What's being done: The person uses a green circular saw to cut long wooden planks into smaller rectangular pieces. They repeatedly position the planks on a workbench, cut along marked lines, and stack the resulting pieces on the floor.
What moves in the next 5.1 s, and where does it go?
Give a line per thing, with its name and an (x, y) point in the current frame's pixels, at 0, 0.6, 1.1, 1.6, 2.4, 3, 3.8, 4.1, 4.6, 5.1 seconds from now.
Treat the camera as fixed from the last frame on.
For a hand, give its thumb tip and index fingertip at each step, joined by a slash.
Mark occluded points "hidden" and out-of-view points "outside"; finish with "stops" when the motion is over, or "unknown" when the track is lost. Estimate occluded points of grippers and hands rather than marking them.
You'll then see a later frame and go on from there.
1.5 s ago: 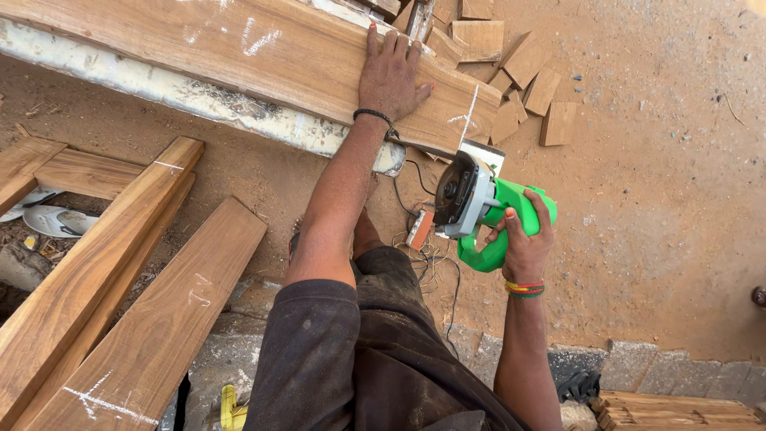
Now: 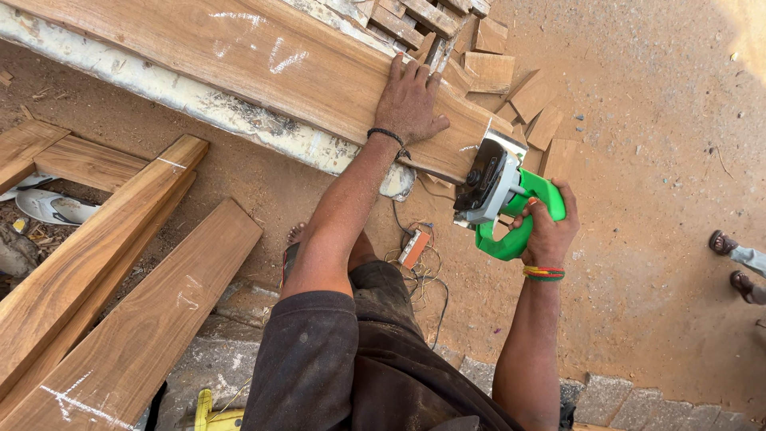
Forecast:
green circular saw: (505, 194) (511, 174) (522, 147) (589, 101) (555, 229) (578, 195) outside outside outside outside
wooden plank chalked JV: (251, 54) (248, 43) (241, 45) (234, 38) (261, 19) (140, 3) (167, 13) stops
left hand: (446, 120)/(431, 72) (447, 120)/(430, 72) (447, 115)/(429, 71) (442, 109)/(428, 69) (409, 90)/(410, 65) (337, 71)/(337, 46) (508, 84)/(536, 82) (498, 43)/(495, 40) outside outside
right hand: (533, 201)/(550, 178) (541, 179)/(559, 155) (555, 146)/(573, 124) (613, 108)/(643, 85) (583, 223)/(592, 215) (622, 193)/(631, 185) outside outside outside outside

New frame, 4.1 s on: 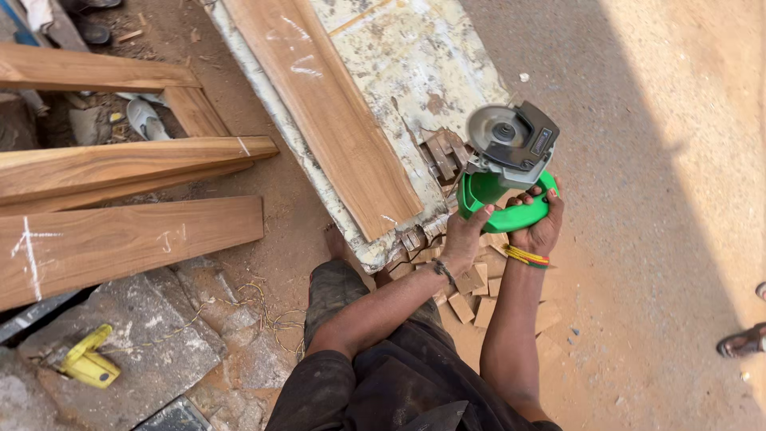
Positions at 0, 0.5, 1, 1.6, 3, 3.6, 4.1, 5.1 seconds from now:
green circular saw: (507, 165) (466, 130) (463, 93) (466, 96) (466, 96) hidden hidden hidden
wooden plank chalked JV: (299, 66) (299, 66) (299, 66) (284, 73) (175, 146) (193, 192) (86, 389) outside
left hand: (489, 205)/(493, 205) (511, 142)/(491, 144) (517, 113)/(488, 120) (368, 205)/(341, 193) (188, 297)/(226, 260) (175, 284)/(182, 287) outside/(273, 424) outside
right hand: (552, 195)/(553, 181) (506, 143)/(491, 137) (510, 153)/(515, 149) (417, 172)/(426, 162) (272, 96)/(255, 125) (162, 115)/(170, 125) (61, 393)/(68, 362) outside

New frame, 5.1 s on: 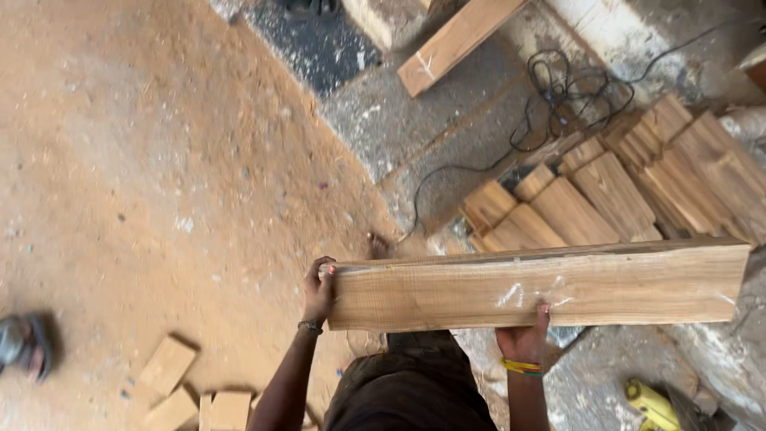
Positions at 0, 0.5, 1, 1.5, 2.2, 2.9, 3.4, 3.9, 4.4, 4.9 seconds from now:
wooden plank chalked JV: (533, 287) (512, 79) outside outside outside outside outside outside outside hidden
wooden plank chalked KR: (473, 30) (473, 30) (473, 30) (473, 30) (473, 30) (473, 30) (545, 2) (533, 36) (500, 68) (341, 116)
left hand: (332, 265)/(332, 259) (290, 118)/(297, 124) outside outside outside outside (503, 10)/(496, 27) (502, 18)/(502, 38) (484, 27)/(480, 46) (348, 63)/(349, 91)
right hand: (543, 300)/(527, 277) (514, 95)/(512, 91) outside outside outside outside outside outside outside outside

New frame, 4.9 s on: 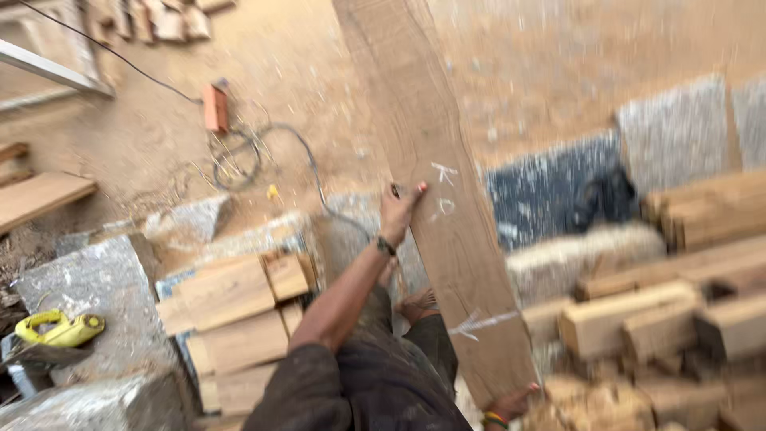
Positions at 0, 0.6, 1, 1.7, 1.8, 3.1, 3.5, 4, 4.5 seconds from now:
wooden plank chalked KR: (440, 186) (309, 115) (179, 23) outside outside outside outside outside outside
left hand: (423, 188)/(408, 183) (310, 119)/(309, 120) (164, 10)/(177, 25) outside outside outside outside outside outside
right hand: (540, 379)/(517, 391) (565, 120)/(562, 157) outside outside outside outside outside outside outside

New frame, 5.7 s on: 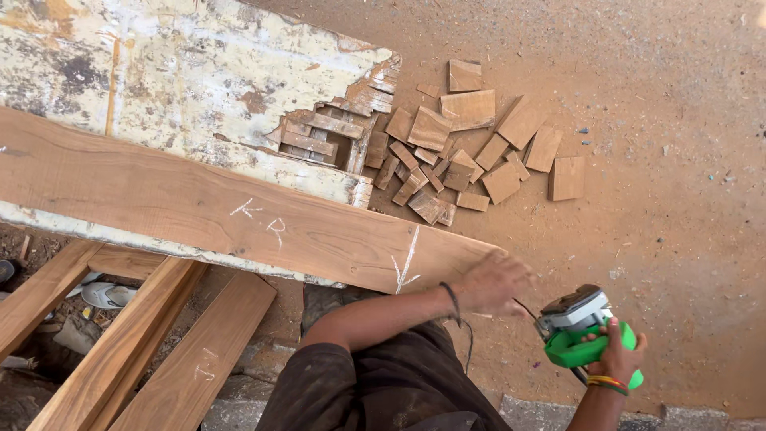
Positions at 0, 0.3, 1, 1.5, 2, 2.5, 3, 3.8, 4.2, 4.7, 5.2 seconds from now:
green circular saw: (584, 333) (501, 364) (469, 357) (482, 328) (453, 384) (454, 364) (458, 363) (470, 375) (437, 393) (404, 344) (407, 335)
wooden plank chalked KR: (209, 206) (207, 201) (217, 194) (207, 190) (212, 197) (210, 193) (219, 198) (206, 201) (199, 196) stops
left hand: (523, 316)/(530, 275) (482, 244)/(452, 215) (473, 210)/(447, 198) (349, 192)/(327, 167) (343, 198)/(327, 182) (344, 195)/(328, 180) (525, 239)/(497, 215) (449, 215)/(434, 181) (350, 204)/(327, 172) (355, 209)/(339, 168) (354, 214)/(336, 176)
right hand: (615, 315)/(640, 323) (521, 339)/(517, 345) (470, 346)/(481, 332) (487, 327)/(507, 312) (473, 405)/(491, 380) (478, 373)/(490, 356) (479, 365)/(491, 348) (486, 382)/(499, 363) (459, 408)/(476, 380) (412, 361)/(433, 334) (410, 347)/(430, 326)

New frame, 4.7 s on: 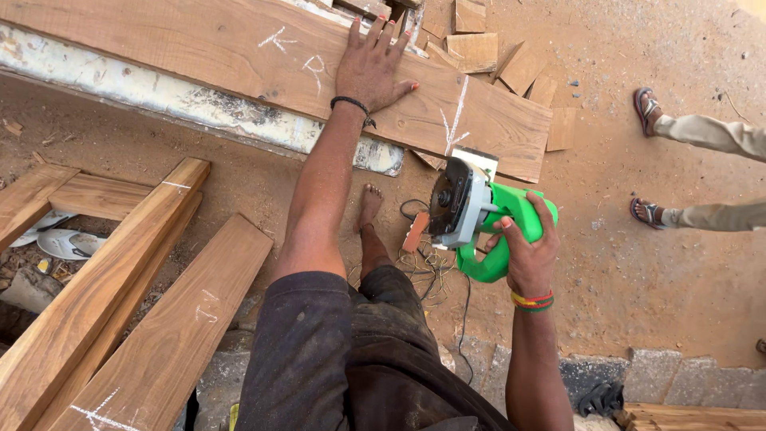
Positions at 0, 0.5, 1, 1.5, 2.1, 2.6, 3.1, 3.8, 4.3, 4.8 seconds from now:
green circular saw: (483, 215) (485, 207) (482, 203) (483, 201) (488, 197) (476, 225) (479, 209) (485, 184) (491, 169) (494, 156)
left hand: (418, 81)/(405, 29) (421, 82)/(400, 40) (416, 78)/(395, 42) (414, 81)/(395, 46) (419, 68)/(396, 45) (420, 76)/(398, 58) (418, 71)/(397, 52) (413, 70)/(396, 46) (414, 73)/(395, 51) (414, 74)/(394, 56)
right hand: (502, 223)/(522, 195) (498, 210)/(517, 189) (500, 204)/(519, 181) (501, 205)/(520, 179) (498, 204)/(518, 178) (494, 229)/(511, 206) (493, 216)/(511, 191) (508, 190)/(526, 160) (512, 174)/(530, 145) (516, 159)/(535, 133)

